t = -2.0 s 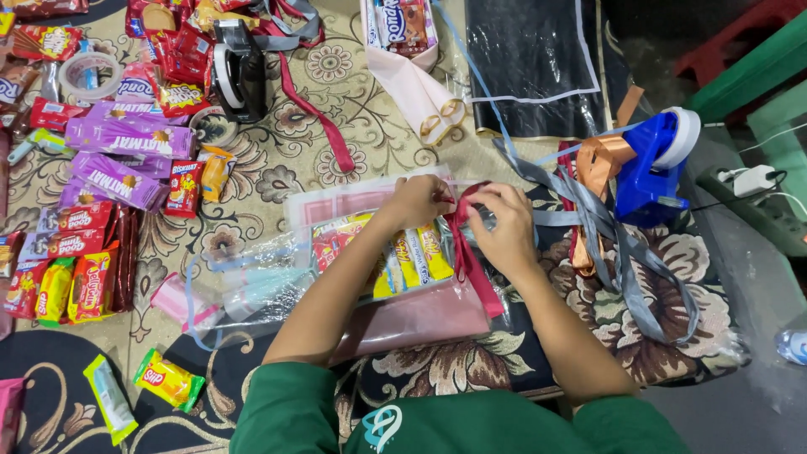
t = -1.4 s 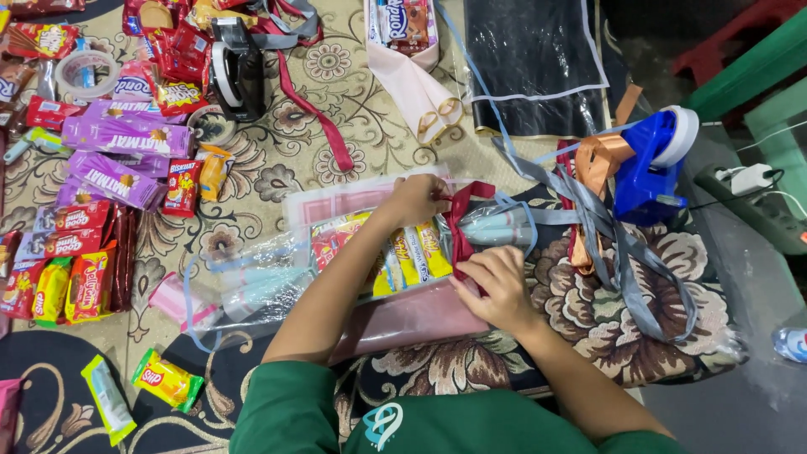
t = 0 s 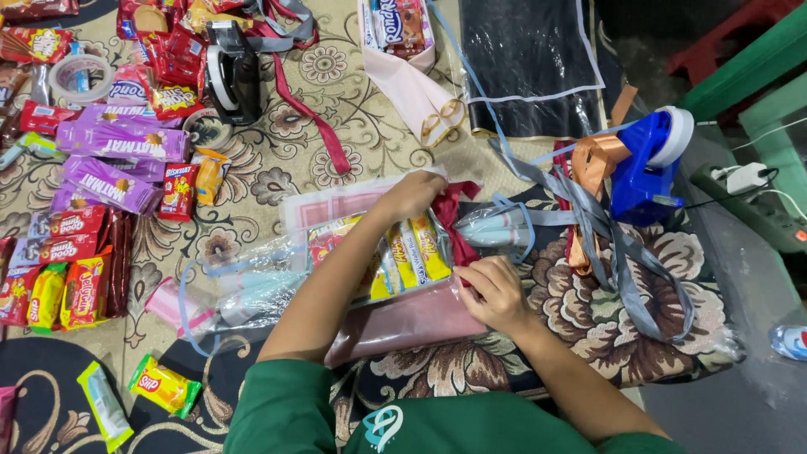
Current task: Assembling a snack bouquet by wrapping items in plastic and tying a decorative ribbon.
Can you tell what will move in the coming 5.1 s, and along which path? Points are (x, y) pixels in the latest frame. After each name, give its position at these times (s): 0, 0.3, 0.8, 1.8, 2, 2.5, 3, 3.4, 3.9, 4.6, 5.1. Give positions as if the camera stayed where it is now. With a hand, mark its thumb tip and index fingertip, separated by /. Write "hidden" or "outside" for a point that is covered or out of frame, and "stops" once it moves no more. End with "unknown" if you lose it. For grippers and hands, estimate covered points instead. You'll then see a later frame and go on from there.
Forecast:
plastic-wrapped snack bouquet: (381, 259) (381, 259) (381, 259) (381, 255) (381, 261) (393, 225) (389, 201) (359, 262) (340, 261) (345, 258) (347, 257)
red satin ribbon: (451, 228) (453, 230) (454, 230) (266, 267) stops
red satin ribbon: (564, 202) (564, 202) (564, 202) (564, 202) (564, 202) (564, 202) (564, 202) (564, 202) (564, 202) (564, 202) (586, 219)
left hand: (445, 185)/(450, 197) (468, 194)/(468, 172) (471, 172)/(456, 178) (393, 195)/(373, 212) (405, 202)/(376, 221) (384, 137)/(381, 185) (348, 212)/(358, 202) (354, 298)/(346, 284) (333, 289)/(354, 297) (448, 264)/(420, 219) (459, 278)/(423, 221)
right hand: (461, 275)/(458, 272) (462, 277)/(459, 282) (472, 274)/(475, 274) (418, 308)/(403, 304) (411, 289)/(407, 300) (415, 239)/(435, 226) (399, 161)/(398, 149) (342, 220)/(336, 209) (316, 227)/(311, 213) (566, 267)/(578, 250) (572, 254)/(575, 253)

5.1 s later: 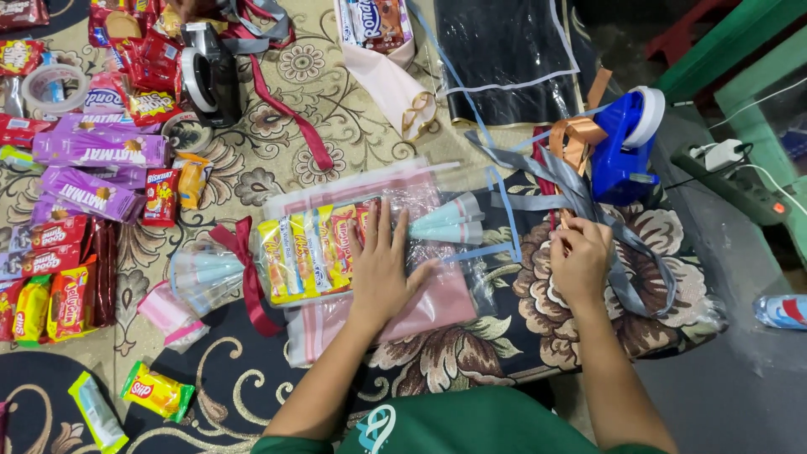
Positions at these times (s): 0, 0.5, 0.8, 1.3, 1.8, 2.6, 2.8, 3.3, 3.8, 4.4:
red satin ribbon: (549, 192) (556, 196) (555, 202) (535, 223) (479, 251) (489, 237) (483, 232) (508, 243) (484, 258) (447, 290)
left hand: (443, 265)/(406, 212) (435, 293)/(440, 185) (427, 290)/(439, 178) (427, 267)/(425, 196) (419, 250)/(418, 222) (400, 233)/(407, 207) (406, 236)/(412, 209) (411, 238)/(417, 216) (418, 243)/(419, 223) (444, 219)/(435, 204)
right hand: (555, 237)/(557, 236) (556, 236)/(555, 237) (540, 257)/(530, 255) (492, 300)/(481, 284) (428, 316)/(418, 290) (419, 229)/(425, 225) (411, 228)/(423, 225) (415, 232)/(427, 210) (413, 281)/(407, 267) (394, 366)/(386, 368)

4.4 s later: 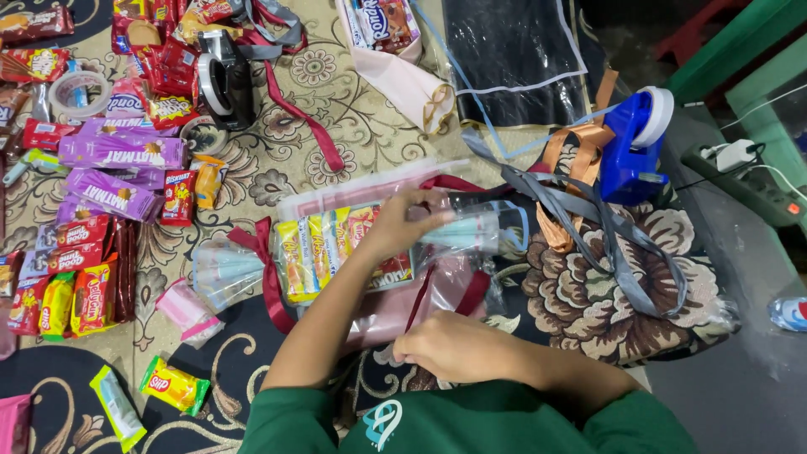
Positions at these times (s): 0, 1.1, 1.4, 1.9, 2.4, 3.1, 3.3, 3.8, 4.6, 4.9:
red satin ribbon: (460, 271) (428, 199) (413, 197) (403, 203) (412, 199) (433, 182) (433, 181) (438, 188) (429, 184) (439, 185)
left hand: (454, 215)/(444, 201) (438, 211)/(442, 215) (418, 191)/(419, 179) (420, 214)/(417, 208) (420, 198)/(420, 190) (432, 193)/(431, 205) (435, 192)/(430, 208) (446, 222)/(432, 237) (440, 195)/(439, 213) (438, 204)/(439, 211)
right hand: (405, 359)/(397, 360) (422, 178)/(416, 205) (435, 208)/(438, 207) (427, 208)/(424, 208) (422, 219)/(417, 202) (457, 168)/(444, 154) (446, 167)/(437, 174) (447, 174)/(443, 169) (428, 186)/(436, 187) (449, 161)/(452, 167)

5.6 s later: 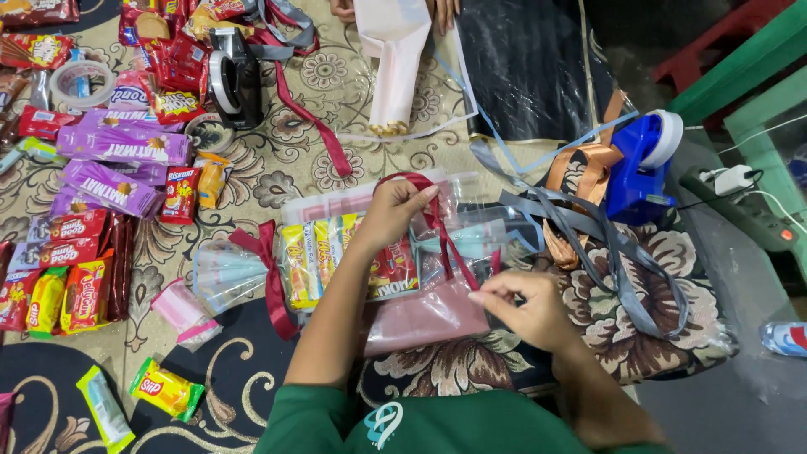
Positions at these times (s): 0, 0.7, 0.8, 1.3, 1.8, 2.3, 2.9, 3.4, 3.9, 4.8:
red satin ribbon: (440, 227) (445, 244) (446, 244) (430, 248) (430, 246) stops
left hand: (437, 193)/(424, 214) (446, 224)/(459, 207) (445, 248)/(465, 236) (440, 237)/(451, 216) (430, 219)/(428, 227) (424, 216)/(425, 222) (417, 227)/(430, 218) (422, 221)/(427, 218) (423, 236)/(434, 217) (420, 228)/(438, 220)
right hand: (473, 297)/(475, 301) (445, 287)/(461, 273) (438, 280)/(454, 271) (443, 284)/(446, 278) (428, 288)/(432, 288) (424, 293)/(436, 294) (435, 280)/(434, 281) (433, 269)/(428, 267) stops

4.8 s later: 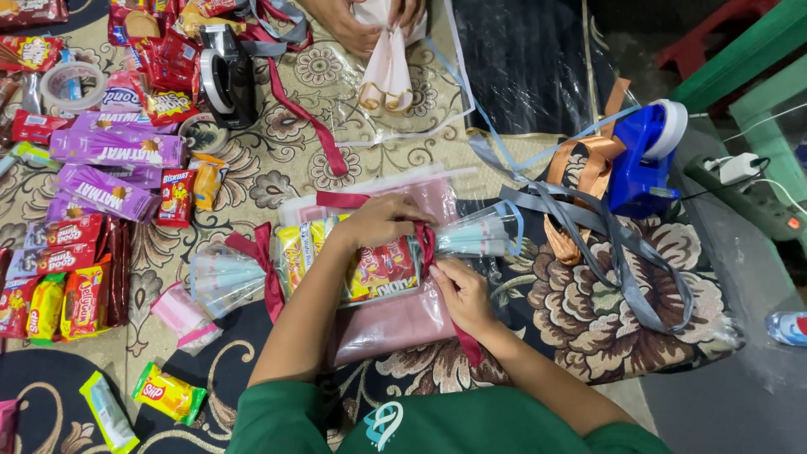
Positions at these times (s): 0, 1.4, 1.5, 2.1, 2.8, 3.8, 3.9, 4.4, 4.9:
left hand: (415, 230)/(434, 221) (426, 233)/(432, 227) (423, 231)/(428, 224) (421, 227)/(421, 227) (413, 228)/(420, 223) (393, 190)/(387, 192) (392, 193)/(386, 193) (414, 219)/(413, 216) (407, 211)/(409, 209)
right hand: (430, 269)/(425, 266) (443, 272)/(449, 267) (441, 260)/(446, 250) (430, 278)/(432, 265) (428, 268)/(426, 264) (439, 289)/(441, 292) (439, 288)/(442, 292) (424, 271)/(426, 274) (428, 268)/(428, 281)

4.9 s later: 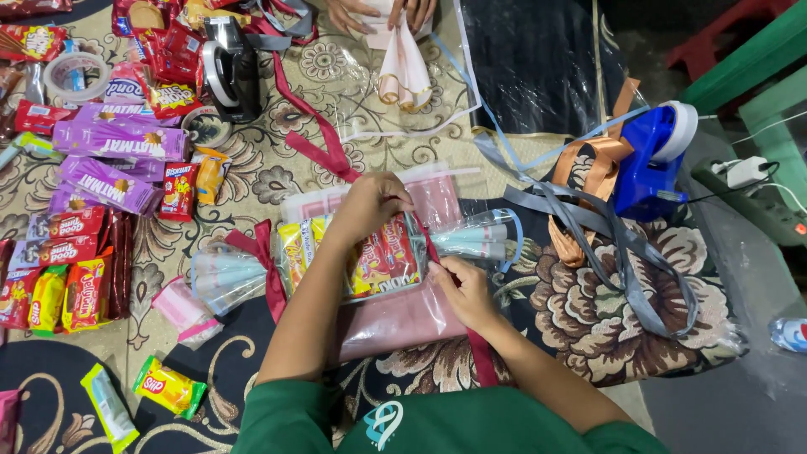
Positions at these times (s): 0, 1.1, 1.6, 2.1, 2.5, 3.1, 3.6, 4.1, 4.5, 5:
red satin ribbon: (427, 240) (418, 227) (409, 209) (422, 213) (423, 213) (419, 214) (425, 210) stops
left hand: (412, 208)/(414, 206) (390, 201)/(407, 184) (382, 182)/(384, 164) (418, 196)/(415, 188) (425, 194)/(413, 177) (421, 195)/(426, 184) (412, 211)/(418, 207) (421, 223)/(417, 202) (426, 222)/(424, 212) (422, 239)/(423, 229)
right hand: (432, 267)/(432, 279) (422, 247)/(426, 239) (408, 217)/(412, 213) (422, 216)/(422, 209) (424, 220)/(429, 209) (414, 231)/(418, 221) (418, 223)/(414, 209) (430, 221)/(435, 192) stops

